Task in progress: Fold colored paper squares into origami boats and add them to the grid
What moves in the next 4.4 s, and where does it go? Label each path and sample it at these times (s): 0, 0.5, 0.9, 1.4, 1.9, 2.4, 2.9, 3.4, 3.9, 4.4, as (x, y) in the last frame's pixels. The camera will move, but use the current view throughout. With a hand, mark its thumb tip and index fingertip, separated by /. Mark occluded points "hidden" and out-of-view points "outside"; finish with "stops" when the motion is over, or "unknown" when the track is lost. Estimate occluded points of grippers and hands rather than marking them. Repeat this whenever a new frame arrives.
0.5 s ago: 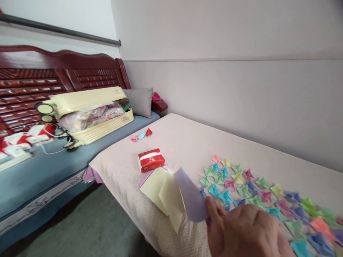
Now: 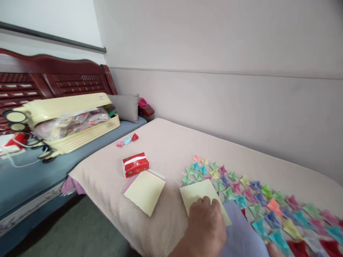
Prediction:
lavender paper square: hidden (249, 250) (243, 249) (245, 252) (246, 256) (242, 252) (245, 256) (237, 250) outside outside
pale yellow paper square: (203, 198) (213, 200) (239, 201) (153, 198) (159, 195) (155, 190) (159, 198) stops
red tissue pack: (136, 164) (136, 164) (136, 164) (136, 164) (136, 164) (136, 164) (139, 162) (138, 163) (148, 169) (149, 172)
left hand: (218, 218)/(219, 213) (212, 232)/(219, 200) (202, 195)/(205, 195) (135, 179)/(130, 176) (158, 203)/(152, 184) (155, 193)/(146, 179) (143, 173)/(134, 160) (134, 168)/(133, 152) (163, 173)/(157, 154) (276, 246)/(260, 236)

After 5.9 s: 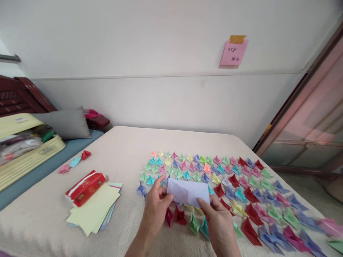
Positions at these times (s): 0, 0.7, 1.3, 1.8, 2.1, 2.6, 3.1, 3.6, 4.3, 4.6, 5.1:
lavender paper square: (188, 193) (183, 195) (177, 195) (178, 190) (182, 190) (182, 194) (184, 192) (184, 190) (186, 191) (186, 192) (184, 195)
left hand: (172, 194)/(167, 175) (180, 192)/(179, 195) (177, 192)/(177, 194) (183, 196)/(184, 194) (185, 196)/(188, 199) (187, 203)/(188, 201) (182, 195)/(182, 201) (177, 191)/(179, 197) (177, 200)/(184, 196) (180, 199)/(183, 200) (187, 205)/(186, 201)
right hand: (198, 197)/(199, 192) (193, 202)/(195, 189) (202, 203)/(201, 187) (190, 208)/(186, 211) (194, 196)/(195, 207) (190, 200)/(191, 197) (187, 203)/(187, 206) (191, 200)/(192, 197) (194, 205)/(193, 199) (195, 199)/(196, 203) (193, 200)/(194, 195)

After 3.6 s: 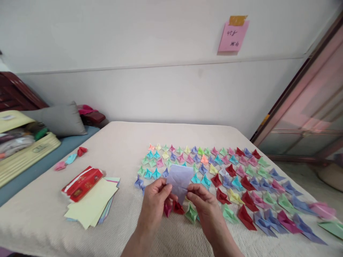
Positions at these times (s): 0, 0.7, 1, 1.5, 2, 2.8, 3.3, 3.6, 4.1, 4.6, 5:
lavender paper square: (180, 181) (182, 183) (183, 184) (181, 186) (179, 186) (182, 189) (184, 194) stops
left hand: (173, 183)/(175, 188) (173, 191)/(180, 188) (176, 190)/(179, 191) (183, 196)/(183, 192) (181, 192)/(181, 196) (180, 195)/(182, 203) (176, 184)/(171, 202) (182, 190)/(183, 190) (179, 193)/(177, 193) (180, 192)/(179, 182) (176, 193)/(175, 185)
right hand: (188, 191)/(188, 188) (190, 196)/(189, 190) (191, 190)/(193, 193) (189, 191)/(190, 186) (193, 196)/(189, 188) (186, 196)/(188, 201) (188, 196)/(187, 200) (188, 200)/(185, 201) (192, 195)/(189, 198) (191, 192)/(188, 192) (191, 194)/(192, 199)

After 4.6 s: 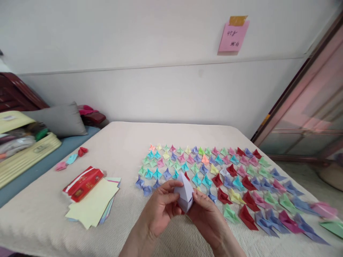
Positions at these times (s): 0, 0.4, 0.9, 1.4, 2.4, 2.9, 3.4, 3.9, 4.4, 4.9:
lavender paper square: (184, 193) (184, 194) (184, 198) (183, 197) (186, 188) (185, 190) (185, 186) stops
left hand: (181, 192)/(180, 182) (178, 193)/(177, 185) (182, 202)/(183, 186) (179, 198)/(179, 186) (183, 192)/(176, 179) (184, 191)/(181, 197) (185, 192)/(182, 197) (186, 197)/(184, 198) (185, 194)/(183, 185) (186, 194)/(185, 188)
right hand: (193, 192)/(189, 192) (193, 194)/(193, 199) (195, 195)/(198, 204) (195, 195)/(196, 201) (191, 192)/(197, 188) (188, 193)/(191, 189) (194, 189)/(196, 187) (191, 192)/(191, 190) (193, 193)/(198, 179) (194, 195)/(195, 190)

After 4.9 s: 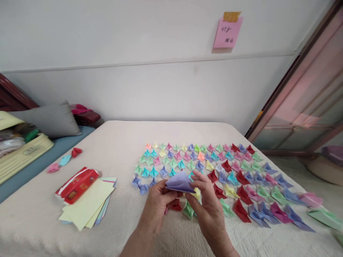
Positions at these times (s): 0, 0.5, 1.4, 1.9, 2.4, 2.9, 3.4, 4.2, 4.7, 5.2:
lavender paper square: (181, 183) (181, 185) (179, 185) (182, 187) (180, 190) (182, 189) (182, 191) (182, 190) stops
left hand: (181, 191)/(181, 185) (180, 191)/(182, 187) (178, 191)/(180, 190) (181, 194)/(182, 195) (179, 191)/(179, 194) (179, 192)/(174, 174) (178, 191)/(181, 190) (172, 191)/(177, 194) (171, 191)/(176, 192) (180, 193)/(172, 175)
right hand: (190, 192)/(190, 187) (187, 190)/(185, 192) (189, 192)/(188, 193) (186, 193)/(187, 185) (187, 192)/(189, 187) (184, 191)/(184, 192) (186, 193)/(185, 193) (191, 199)/(184, 196) (188, 197)/(182, 195) (184, 195)/(186, 182)

